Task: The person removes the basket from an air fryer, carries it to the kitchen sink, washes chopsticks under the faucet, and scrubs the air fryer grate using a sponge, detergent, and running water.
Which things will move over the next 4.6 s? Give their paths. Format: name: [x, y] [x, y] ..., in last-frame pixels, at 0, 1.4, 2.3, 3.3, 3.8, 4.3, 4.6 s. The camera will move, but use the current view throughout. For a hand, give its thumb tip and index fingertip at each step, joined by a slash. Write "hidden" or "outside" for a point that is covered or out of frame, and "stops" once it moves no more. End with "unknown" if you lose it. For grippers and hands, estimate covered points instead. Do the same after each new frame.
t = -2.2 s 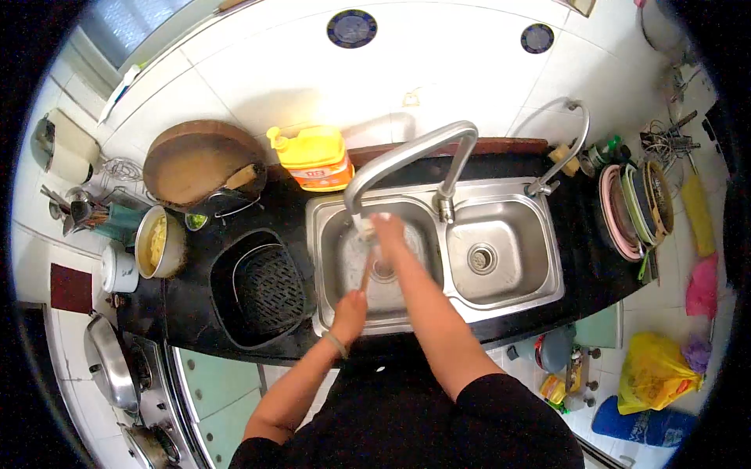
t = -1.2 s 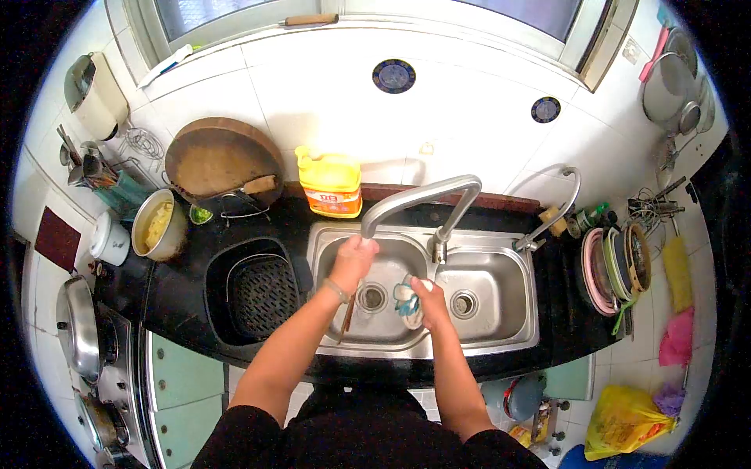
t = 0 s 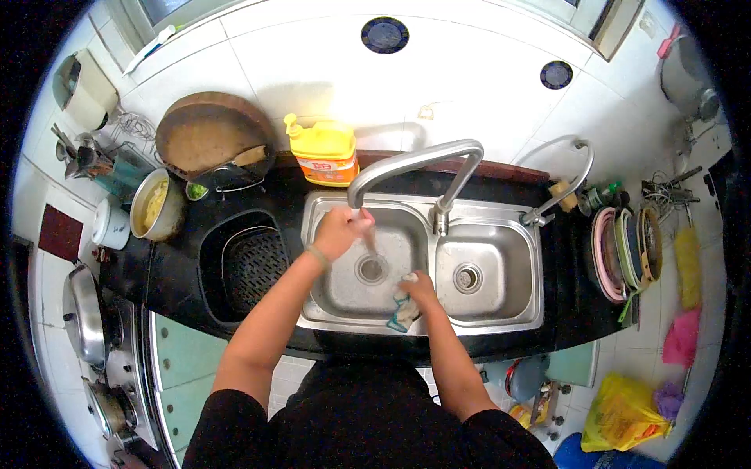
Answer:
brown wooden chopsticks: [367, 237] [294, 262] [86, 160] hidden hidden hidden hidden
white dishcloth with blue trim: [405, 310] [369, 268] hidden [310, 288] [327, 304] [290, 316] [264, 306]
black slotted air fryer grate: [255, 270] [255, 270] [255, 270] [250, 268] [259, 270] [211, 256] [153, 219]
black air fryer basket: [244, 267] [244, 267] [244, 267] [234, 265] [247, 265] [240, 279] [221, 270]
left hand: [367, 222]/[367, 225] [282, 255]/[286, 248] [90, 162]/[89, 163] [190, 249]/[194, 245] [214, 257]/[212, 251] [160, 257]/[157, 247] [123, 255]/[128, 235]
right hand: [402, 284]/[406, 274] [372, 250]/[375, 233] [326, 280]/[332, 293] [318, 266]/[322, 266] [330, 284]/[332, 281] [281, 298]/[288, 288] [257, 294]/[265, 283]

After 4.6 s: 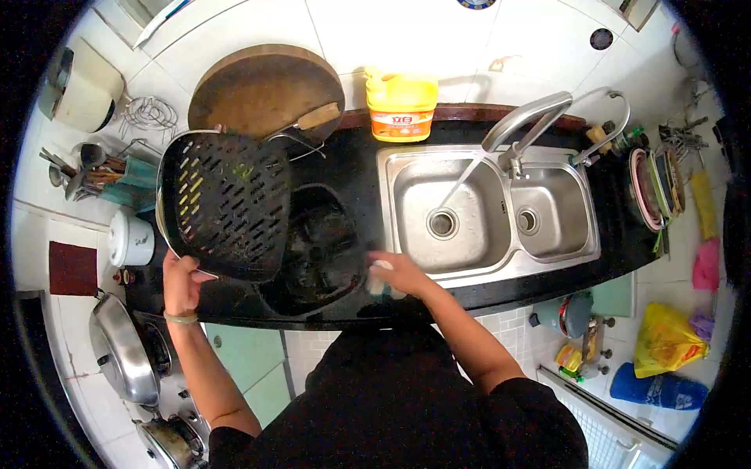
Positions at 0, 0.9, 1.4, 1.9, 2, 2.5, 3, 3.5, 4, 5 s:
white dishcloth with blue trim: [380, 279] [514, 287] [489, 196] [454, 198] [438, 209] [481, 208] [463, 190] [488, 207] [533, 265] [538, 260]
black slotted air fryer grate: [225, 205] [458, 179] [451, 202] [444, 182] [441, 183] [433, 201] [427, 203] [437, 214] [434, 219] [434, 233]
yellowish-tan sponge: [598, 137] [598, 137] [598, 137] [598, 137] [598, 137] [598, 137] [598, 137] [598, 137] [598, 137] [614, 156]
left hand: [194, 259]/[196, 232] [436, 215]/[443, 196] [439, 242]/[436, 212] [424, 230]/[427, 201] [424, 223]/[426, 194] [425, 233]/[422, 207] [410, 240]/[408, 210] [418, 243]/[417, 219] [432, 203]/[419, 200] [417, 224]/[407, 217]
right hand: [374, 267]/[373, 255] [512, 288]/[534, 265] [491, 194]/[507, 186] [436, 215]/[425, 200] [451, 217]/[446, 203] [485, 193]/[486, 185] [464, 170]/[459, 167] [500, 186]/[494, 189] [539, 288]/[531, 278] [615, 154]/[624, 152]

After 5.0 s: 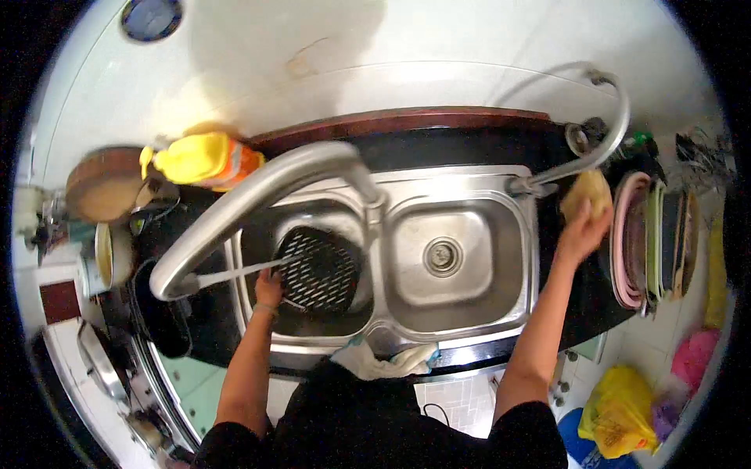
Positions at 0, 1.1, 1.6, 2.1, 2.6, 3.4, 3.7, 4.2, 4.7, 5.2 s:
black slotted air fryer grate: [316, 271] [282, 275] [287, 270] [301, 280] [297, 287] [301, 282] [303, 276] [308, 279] stops
yellowish-tan sponge: [586, 195] hidden hidden hidden [280, 274] hidden hidden [341, 247] [326, 279] [337, 259]
left hand: [277, 274]/[270, 264] [264, 294]/[254, 265] [266, 280]/[262, 267] [266, 281]/[263, 267] [266, 281]/[261, 266] [272, 290]/[268, 264] [273, 290]/[270, 264] [280, 289]/[273, 263] stops
right hand: [586, 198]/[606, 193] [322, 270]/[325, 262] [277, 297]/[275, 295] [281, 287]/[276, 277] [290, 284]/[283, 275] [321, 307]/[331, 302] [328, 300]/[333, 296] [331, 257]/[334, 250] [325, 287]/[325, 273] [332, 271]/[329, 267]

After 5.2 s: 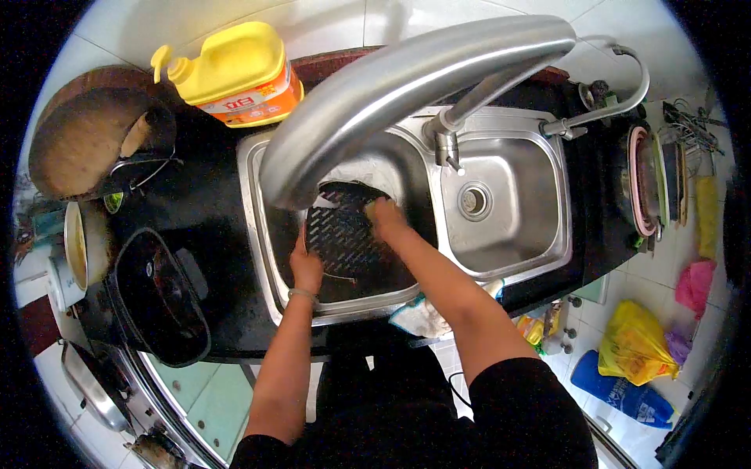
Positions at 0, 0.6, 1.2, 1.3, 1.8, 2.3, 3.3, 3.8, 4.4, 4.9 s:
black slotted air fryer grate: [349, 231] [350, 235] [351, 235] [343, 235] [326, 246] [335, 247] [355, 215] [368, 220] [336, 245] [299, 266]
yellowish-tan sponge: [373, 209] [339, 267] [371, 167] [371, 150] [333, 180] [298, 209] [423, 205] [431, 218] [442, 235] [460, 170]
left hand: [311, 250]/[306, 220] [314, 243]/[309, 223] [294, 224]/[301, 225] [289, 227]/[299, 229] [286, 241]/[300, 239] [289, 247]/[300, 242] [330, 177]/[323, 172] [360, 274]/[342, 252] [333, 249]/[315, 240] [224, 216]/[229, 212]
right hand: [371, 222]/[366, 218] [356, 281]/[338, 266] [368, 173]/[369, 164] [369, 159]/[376, 143] [331, 207]/[326, 195] [310, 219]/[310, 214] [425, 196]/[427, 179] [407, 244]/[411, 221] [436, 233]/[442, 208] [460, 170]/[457, 152]

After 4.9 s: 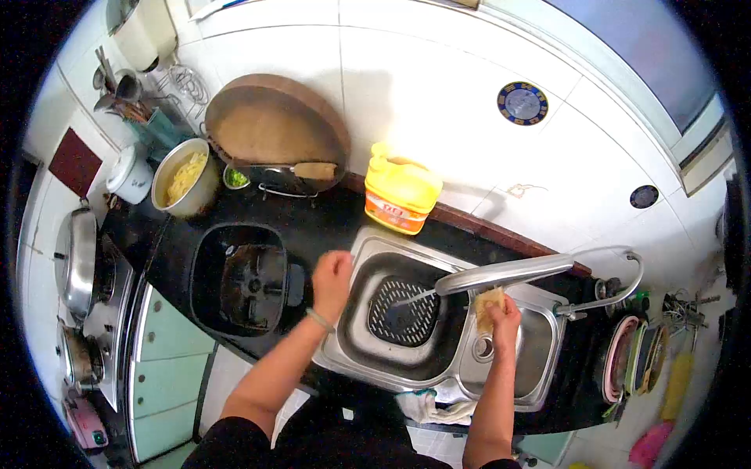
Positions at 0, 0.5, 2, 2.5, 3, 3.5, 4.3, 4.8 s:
yellowish-tan sponge: [488, 307] [373, 213] hidden [418, 290] [384, 328] [392, 310] [405, 328] [387, 332]
left hand: [349, 260]/[349, 260] [391, 138]/[388, 149] [363, 317]/[357, 317] [360, 315]/[360, 315] [375, 321]/[360, 314] [372, 317]/[364, 310] stops
right hand: [488, 307]/[491, 296] [385, 207]/[383, 198] [381, 311]/[377, 302] [411, 292]/[422, 288] [386, 332]/[384, 327] [390, 309]/[385, 307] [405, 334]/[407, 331] [393, 335]/[396, 335]

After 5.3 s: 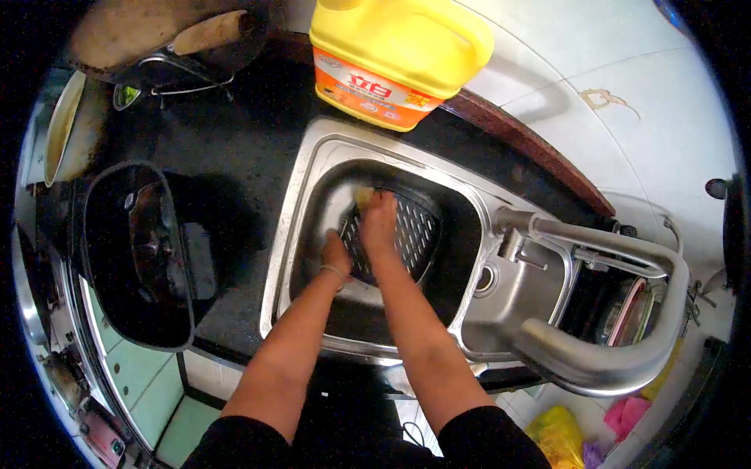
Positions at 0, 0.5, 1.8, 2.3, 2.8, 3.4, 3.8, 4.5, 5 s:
black slotted air fryer grate: [393, 237] [385, 233] [388, 237] [386, 236] [398, 274] [393, 279] [414, 306] [420, 325] [403, 268]
yellowish-tan sponge: [365, 198] [397, 275] [362, 207] [357, 265] [389, 262] [454, 257] [412, 277] [452, 358] [428, 331]
left hand: [342, 250]/[339, 236] [341, 256]/[336, 237] [348, 256]/[331, 230] [344, 248]/[327, 234] [321, 237]/[334, 240] [315, 286]/[342, 273] [344, 308]/[358, 302] [377, 343]/[370, 343] [323, 252]/[361, 243]
right hand: [378, 204]/[379, 199] [404, 276]/[403, 268] [374, 209]/[374, 201] [364, 285]/[361, 263] [472, 284]/[455, 265] [444, 274]/[464, 256] [425, 286]/[435, 273] [446, 369]/[471, 348] [426, 343]/[434, 334]

